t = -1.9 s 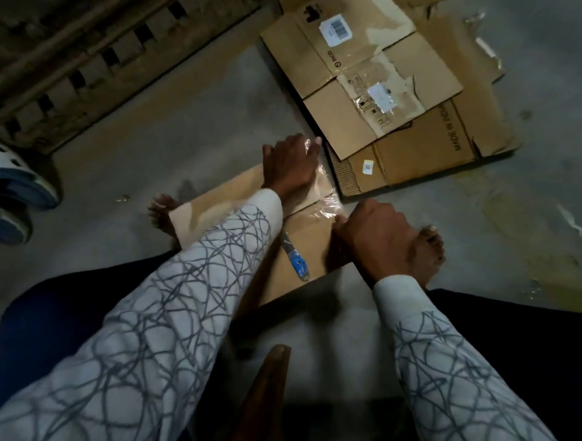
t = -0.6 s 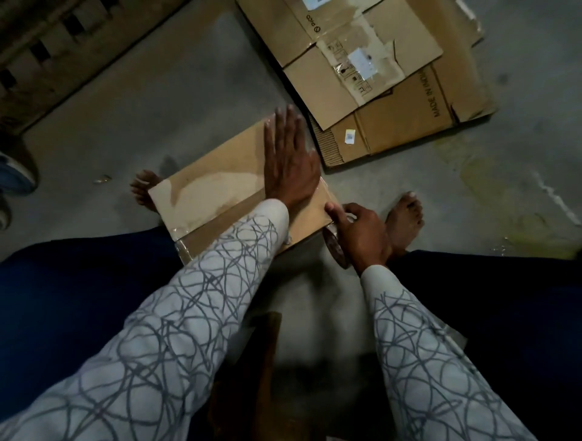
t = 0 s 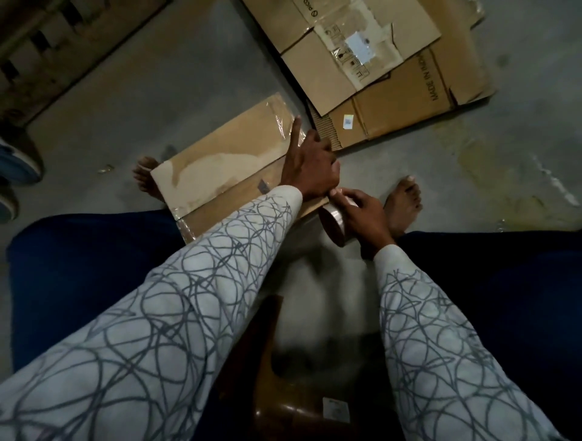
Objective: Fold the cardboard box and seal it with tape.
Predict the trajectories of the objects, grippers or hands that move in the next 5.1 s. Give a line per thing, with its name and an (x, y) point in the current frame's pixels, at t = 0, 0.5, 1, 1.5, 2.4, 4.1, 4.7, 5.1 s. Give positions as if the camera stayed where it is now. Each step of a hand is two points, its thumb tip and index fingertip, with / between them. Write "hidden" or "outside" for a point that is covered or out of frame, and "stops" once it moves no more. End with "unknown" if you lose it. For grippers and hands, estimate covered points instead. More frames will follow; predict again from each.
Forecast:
small brown cardboard box with torn patches: (244, 169) (244, 169) (244, 169) (244, 169) (244, 169) (244, 169) (251, 192) (256, 196)
roll of clear tape: (336, 224) (349, 224) (349, 224) (349, 229) (351, 237) (358, 260) (324, 290) (225, 290)
blue-handled cutter blade: (265, 187) (261, 223) (282, 230) (351, 187) (344, 187) hidden (326, 185) (295, 205)
left hand: (342, 165)/(330, 173) (234, 207)/(239, 200) (292, 251)/(304, 252) (350, 216)/(340, 218) (343, 208)/(357, 210) (366, 238)/(362, 235) (332, 262)/(326, 265) (238, 261)/(236, 251)
right hand: (328, 189)/(332, 194) (258, 219)/(282, 205) (282, 222)/(305, 211) (334, 189)/(348, 176) (336, 198)/(340, 180) (366, 201)/(374, 206) (336, 194)/(329, 192) (297, 212)/(302, 214)

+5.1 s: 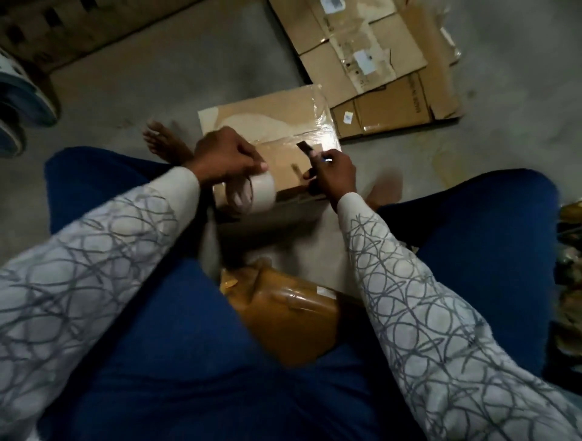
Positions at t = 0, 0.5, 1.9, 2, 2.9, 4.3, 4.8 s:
roll of clear tape: (252, 192) (224, 186) (217, 188) (219, 190) (222, 224) (240, 231) (251, 231)
left hand: (268, 168)/(265, 163) (223, 167)/(216, 168) (205, 100)/(206, 109) (210, 104)/(209, 115) (227, 112)/(227, 117) (231, 159)/(233, 179) (233, 178)/(233, 179)
right hand: (313, 149)/(315, 156) (204, 183)/(216, 193) (204, 152)/(220, 161) (206, 152)/(222, 163) (216, 193)/(235, 207) (245, 220)/(247, 222) (243, 208)/(259, 216)

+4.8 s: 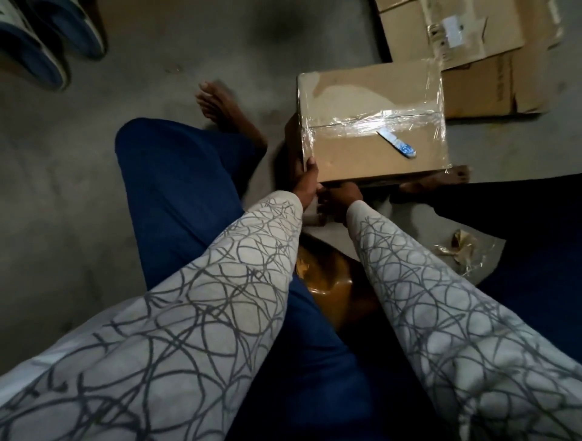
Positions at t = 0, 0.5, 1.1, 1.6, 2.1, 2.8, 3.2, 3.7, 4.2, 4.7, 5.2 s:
small brown cardboard box with torn patches: (373, 124) (371, 128) (362, 107) (353, 110) (353, 110) (353, 110) (350, 109) (349, 106) (360, 106) (355, 111) (359, 115)
roll of clear tape: (314, 213) (319, 216) (286, 181) (279, 196) (277, 195) (280, 193) (278, 200) (287, 180) (281, 169) (321, 144) (323, 146)
blue-handled cutter blade: (397, 143) (397, 143) (379, 133) (371, 132) (369, 135) (291, 145) (306, 140) (325, 134) (327, 153) (411, 136) (407, 134)
left hand: (308, 156)/(303, 155) (311, 188)/(311, 195) (285, 157)/(283, 159) (278, 158)/(265, 171) (282, 169)/(280, 174) (282, 170)/(278, 176) (282, 177)/(280, 180) (297, 155)/(297, 157) (269, 142)/(282, 148) (328, 122)/(331, 116) (326, 121)/(333, 118)
right hand: (311, 189)/(322, 197) (365, 170)/(380, 182) (376, 147)/(382, 154) (370, 150)/(384, 142) (366, 151)/(378, 148) (299, 163)/(298, 155) (317, 192)/(319, 171) (335, 149)/(336, 145) (342, 158)/(348, 142) (412, 148)/(405, 156) (410, 148)/(403, 149)

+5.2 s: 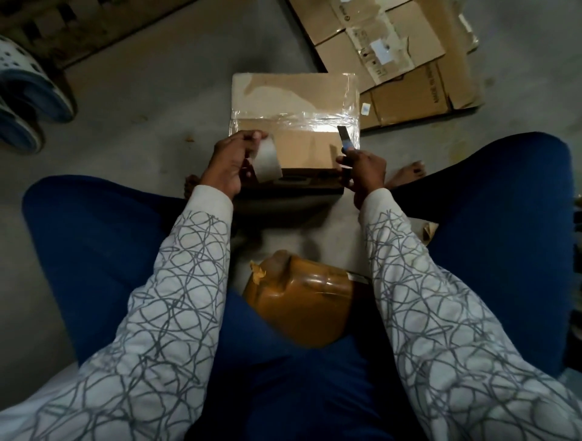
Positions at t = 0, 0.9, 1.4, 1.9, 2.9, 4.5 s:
small brown cardboard box with torn patches: (295, 129) (296, 124) (296, 124) (293, 124) (282, 59) (281, 126)
roll of clear tape: (264, 160) (312, 179) (196, 120) (201, 125) (176, 101) (198, 162)
blue-handled cutter blade: (346, 140) (329, 137) (374, 127) hidden hidden hidden
left hand: (261, 138)/(267, 135) (300, 153)/(316, 158) (203, 124)/(192, 108) (237, 118)/(213, 115) (195, 116)/(195, 104) (217, 161)/(211, 160)
right hand: (345, 150)/(341, 153) (350, 149)/(339, 153) (380, 139)/(372, 146) (333, 135)/(357, 123) (382, 88)/(360, 84) (286, 165)/(290, 154)

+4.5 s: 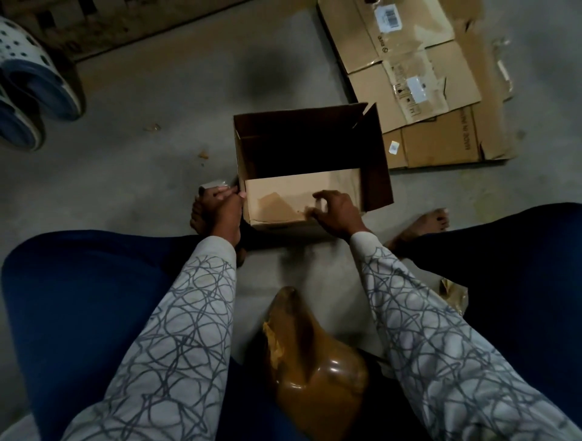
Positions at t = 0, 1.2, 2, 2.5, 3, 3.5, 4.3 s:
small brown cardboard box with torn patches: (311, 166) (312, 182) (307, 180) (306, 170) (306, 172) (290, 147) (182, 30)
roll of clear tape: (215, 193) (217, 207) (272, 191) (208, 194) (220, 188) (202, 170) (135, 79)
left hand: (236, 194)/(229, 190) (270, 219)/(242, 200) (308, 233)/(288, 201) (256, 194)/(223, 180) (276, 203)/(237, 180) (256, 180)/(221, 162) (174, 80)/(135, 66)
right hand: (311, 209)/(316, 195) (278, 191)/(285, 129) (343, 176)/(352, 152) (309, 207)/(323, 191) (320, 205)/(318, 158) (309, 197)/(327, 158) (201, 94)/(200, 61)

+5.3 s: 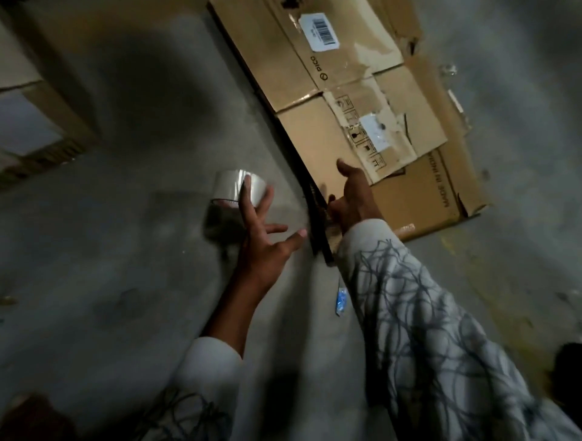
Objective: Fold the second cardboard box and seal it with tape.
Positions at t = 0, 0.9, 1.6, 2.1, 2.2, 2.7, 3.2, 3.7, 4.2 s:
cardboard box with barcode and white labels: (332, 89) (219, 278) (282, 377) (295, 388) (302, 393) (200, 369) (190, 383) (226, 343) (231, 335)

